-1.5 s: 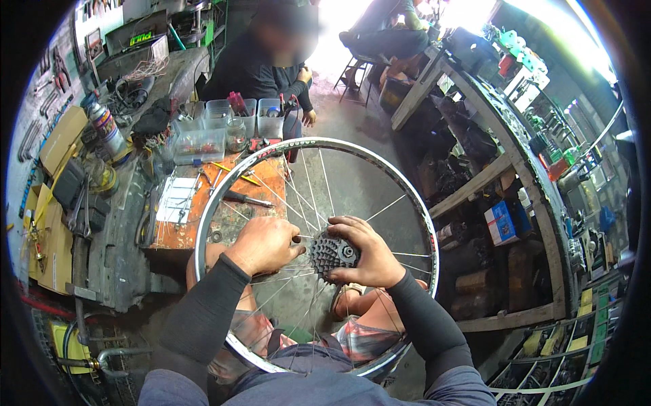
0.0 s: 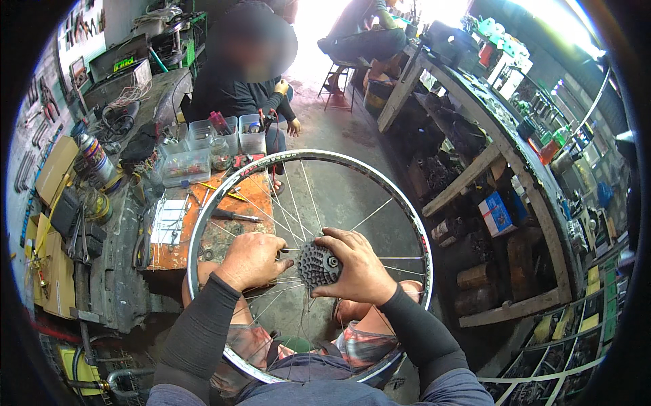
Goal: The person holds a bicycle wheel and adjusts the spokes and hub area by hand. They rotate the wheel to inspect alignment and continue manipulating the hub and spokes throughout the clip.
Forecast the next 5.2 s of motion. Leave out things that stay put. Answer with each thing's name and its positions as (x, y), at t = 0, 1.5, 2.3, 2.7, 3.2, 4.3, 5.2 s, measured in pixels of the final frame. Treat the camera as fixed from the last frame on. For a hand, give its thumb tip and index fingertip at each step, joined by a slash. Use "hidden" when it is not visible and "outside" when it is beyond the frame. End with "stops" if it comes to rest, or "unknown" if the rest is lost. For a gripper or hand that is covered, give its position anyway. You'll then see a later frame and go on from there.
silver-rimmed bicycle wheel with sprockets: (310, 266) (313, 265) (314, 265) (313, 265) (314, 265) (326, 271) (324, 269)
left hand: (291, 263)/(278, 252) (289, 261)/(278, 251) (289, 262)/(279, 251) (287, 263)/(279, 251) (283, 261)/(280, 251) (317, 295)/(315, 231) (324, 293)/(310, 233)
right hand: (316, 294)/(318, 238) (315, 286)/(317, 237) (320, 287)/(325, 232) (315, 285)/(325, 233) (313, 284)/(327, 234) (334, 236)/(330, 239) (329, 235)/(329, 241)

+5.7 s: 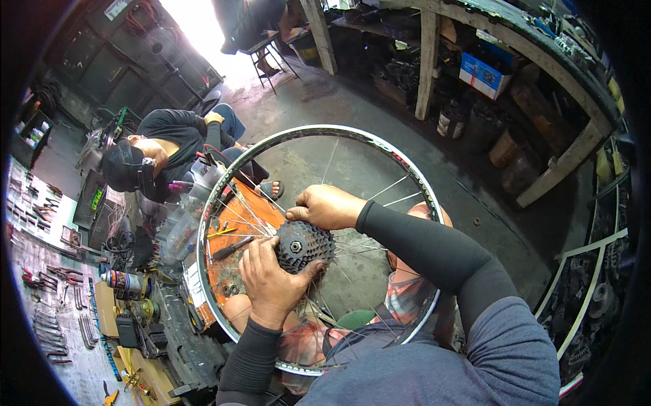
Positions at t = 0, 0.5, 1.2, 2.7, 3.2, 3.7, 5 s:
left hand: (322, 262)/(274, 240) (307, 259)/(292, 233) (315, 257)/(287, 238) (325, 268)/(298, 228) (332, 255)/(303, 214) (276, 248)/(256, 215) (285, 226)/(276, 215)
right hand: (287, 217)/(300, 217) (288, 211)/(300, 220) (304, 225)/(302, 213) (312, 228)/(303, 215) (327, 214)/(315, 205) (313, 219)/(308, 205) (311, 223)/(305, 212)

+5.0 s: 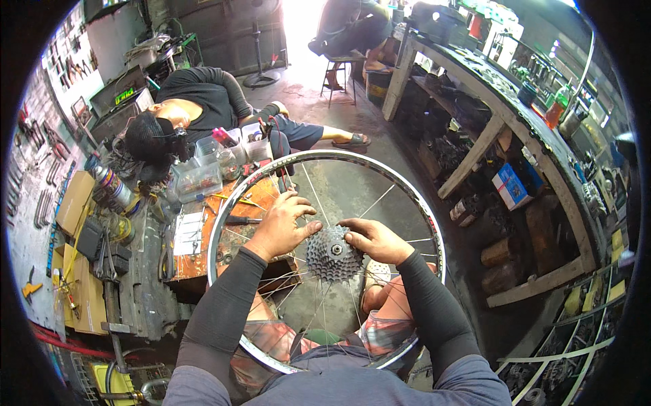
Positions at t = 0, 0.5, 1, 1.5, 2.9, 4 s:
silver-rimmed bicycle wheel with sprockets: (329, 259) (329, 255) (313, 256) (306, 258) (301, 257) (300, 259)
left hand: (320, 227)/(313, 214) (319, 224)/(308, 221) (296, 227)/(289, 226) (293, 229)/(286, 228) (286, 230)/(280, 227) (285, 229)/(278, 225)
right hand: (346, 236)/(340, 225) (342, 233)/(339, 226) (321, 235)/(319, 228) (317, 232)/(315, 227) (312, 231)/(307, 226) (334, 238)/(334, 239)

